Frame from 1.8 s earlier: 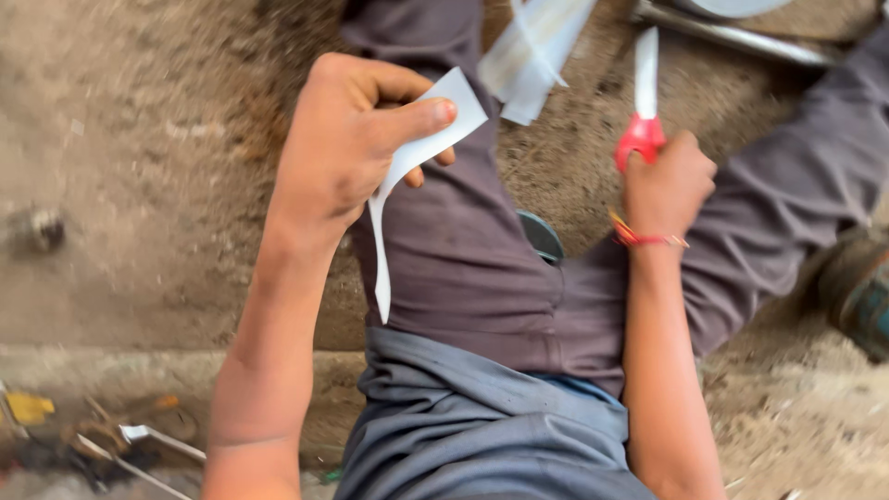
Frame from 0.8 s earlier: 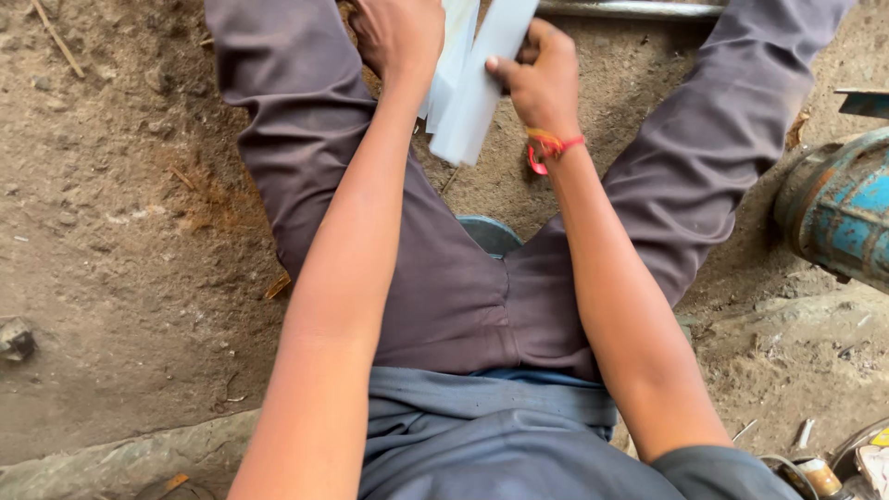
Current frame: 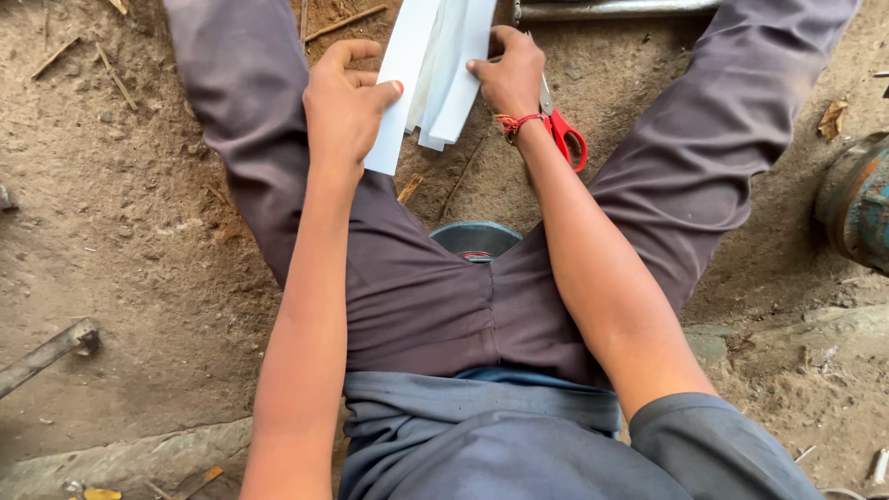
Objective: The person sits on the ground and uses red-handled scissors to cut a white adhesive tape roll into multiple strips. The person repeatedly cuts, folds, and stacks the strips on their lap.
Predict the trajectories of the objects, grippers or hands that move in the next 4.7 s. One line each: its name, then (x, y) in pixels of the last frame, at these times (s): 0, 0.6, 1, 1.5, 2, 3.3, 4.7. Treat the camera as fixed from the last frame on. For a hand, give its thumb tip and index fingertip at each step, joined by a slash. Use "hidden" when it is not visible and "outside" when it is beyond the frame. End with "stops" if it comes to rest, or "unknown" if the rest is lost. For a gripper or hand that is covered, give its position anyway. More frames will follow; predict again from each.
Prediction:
short white tape strip: (400, 76) (412, 95) (419, 109) (422, 108) (421, 114) (416, 127) (412, 118)
long white tape length: (468, 69) (463, 42) (436, 50) (424, 61) (424, 74) (416, 99) (425, 76)
left hand: (394, 90)/(377, 55) (383, 94)/(399, 94) (406, 123)/(391, 95) (404, 147)/(402, 141) (397, 141)/(399, 140) (398, 144)/(398, 140) (396, 149)/(395, 147)
right hand: (472, 61)/(483, 39) (460, 54)/(458, 56) (423, 72)/(437, 70) (433, 70)/(456, 34) (433, 70)/(464, 26) (436, 70)/(441, 66) (459, 16)/(454, 28)

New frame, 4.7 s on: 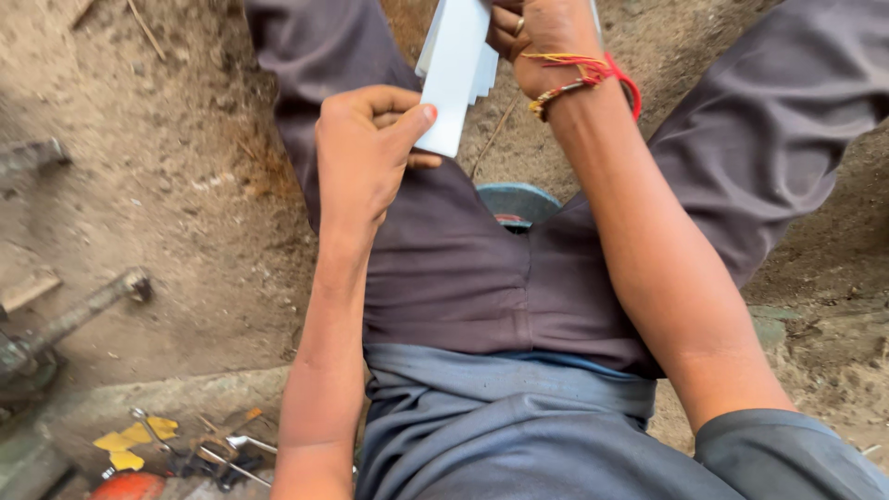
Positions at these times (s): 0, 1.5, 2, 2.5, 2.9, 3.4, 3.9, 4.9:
red-handled scissors: (625, 86) (625, 86) (625, 86) (641, 87) (632, 102) (549, 134) (455, 173) (452, 163)
short white tape strip: (453, 69) (441, 33) (436, 93) (438, 42) (437, 100) (371, 184) (367, 237) (376, 243)
long white tape length: (465, 14) outside outside outside outside outside (398, 11) (401, 29)
left hand: (431, 102)/(432, 100) outside outside outside outside (385, 52)/(390, 59) (375, 129)/(386, 132) (382, 135)/(394, 142)
right hand: outside outside outside (660, 100)/(673, 99) (626, 125)/(645, 129) (582, 174)/(574, 171) (497, 203)/(498, 204) (495, 189)/(493, 185)

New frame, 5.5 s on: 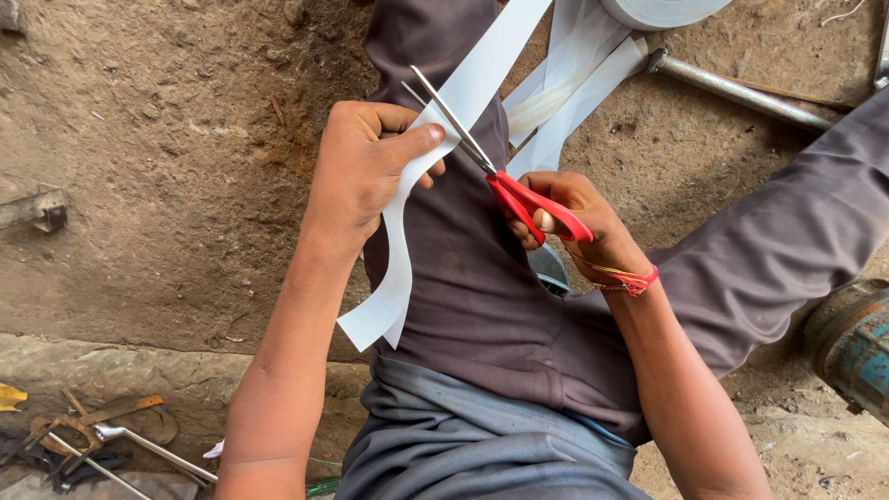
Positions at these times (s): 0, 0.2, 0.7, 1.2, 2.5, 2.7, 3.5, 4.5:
red-handled scissors: (501, 182) (500, 179) (500, 177) (500, 177) (504, 176) (504, 177) (509, 180) (801, 157)
short white tape strip: (396, 233) (395, 232) (394, 232) (394, 234) (392, 238) (392, 239) (391, 239) (539, 157)
long white tape length: (495, 53) (495, 51) (491, 50) (490, 52) (481, 59) (481, 61) (474, 69) (486, 59)
left hand: (443, 131)/(447, 143) (441, 129)/(446, 141) (441, 127)/(443, 142) (439, 127)/(442, 142) (435, 128)/(439, 146) (436, 129)/(440, 147) (435, 131)/(437, 143) (613, 57)/(591, 58)
right hand: (536, 219)/(510, 208) (537, 217)/(511, 208) (536, 218)/(514, 208) (534, 217)/(520, 214) (529, 218)/(526, 220) (529, 221)/(527, 222) (532, 229)/(527, 219) (848, 170)/(807, 159)

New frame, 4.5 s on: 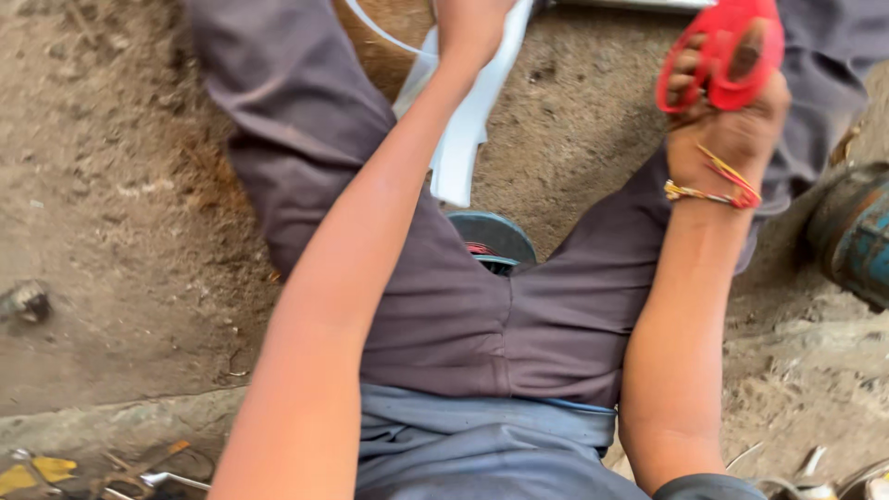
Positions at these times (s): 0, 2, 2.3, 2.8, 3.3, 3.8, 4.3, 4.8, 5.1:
red-handled scissors: (722, 42) (555, 150) stops
short white tape strip: (469, 118) (490, 40) (509, 28) (500, 135) (461, 122) (469, 111) (310, 150) (259, 35) outside
long white tape length: (382, 31) outside outside outside (614, 32) (577, 10) (481, 184) (491, 144) (506, 44)
left hand: outside outside outside (525, 86)/(523, 70) (476, 82)/(460, 70) (480, 55)/(457, 59) outside outside outside
right hand: (761, 44)/(719, 43) outside (613, 25)/(627, 7) (577, 122)/(569, 104) (658, 79)/(657, 75) (533, 172)/(525, 131) (619, 289)/(626, 255) (640, 330)/(670, 226) (801, 266)/(844, 206)

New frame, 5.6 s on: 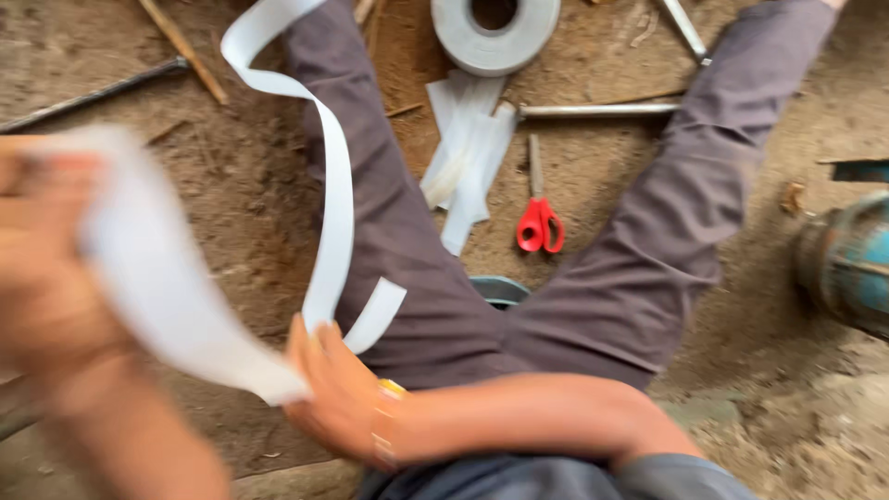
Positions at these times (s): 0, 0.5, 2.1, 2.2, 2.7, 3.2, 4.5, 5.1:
short white tape strip: (167, 292) (461, 307) outside outside outside (500, 270) (427, 201) (425, 208)
long white tape length: (338, 194) (236, 224) (367, 185) (375, 197) (358, 156) (421, 184) (406, 139) (424, 148)
left hand: (140, 183)/(147, 182) (438, 189)/(432, 180) (292, 318)/(291, 309) (276, 317)/(276, 310) (300, 316)/(304, 317) (397, 262)/(402, 254) (403, 272)/(404, 270) (408, 269)/(406, 270)
right hand: (296, 390)/(281, 355) (437, 281)/(435, 231) outside outside outside (481, 219)/(477, 190) (430, 180)/(434, 203) (430, 170)/(433, 203)

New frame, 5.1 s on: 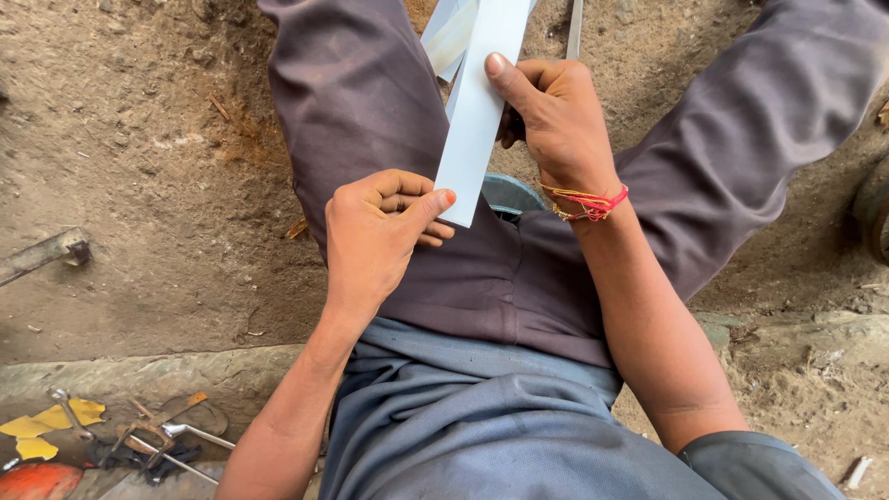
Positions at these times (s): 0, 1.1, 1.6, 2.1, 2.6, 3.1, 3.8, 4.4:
red-handled scissors: (575, 35) (575, 35) (575, 35) (575, 35) (575, 35) (575, 35) (575, 35) (609, 73)
short white tape strip: (479, 111) (476, 117) (471, 121) (471, 127) (428, 206) (408, 207) (381, 225) (353, 239)
long white tape length: (506, 14) (489, 38) (482, 35) (474, 31) (467, 27) (439, 41) (427, 60) (405, 79)
left hand: (448, 189)/(445, 189) (453, 187)/(448, 191) (451, 189)/(448, 188) (455, 212)/(451, 212) (380, 343)/(378, 343) (386, 156)/(373, 135) (401, 138)/(404, 160) (373, 177)/(383, 189)
right hand: (493, 59)/(487, 105) (489, 51)/(486, 106) (486, 49)/(480, 102) (478, 52)/(473, 87) (466, 57)/(461, 80) (433, 98)/(436, 118) (413, 128)/(422, 142) (611, 103)/(636, 91)

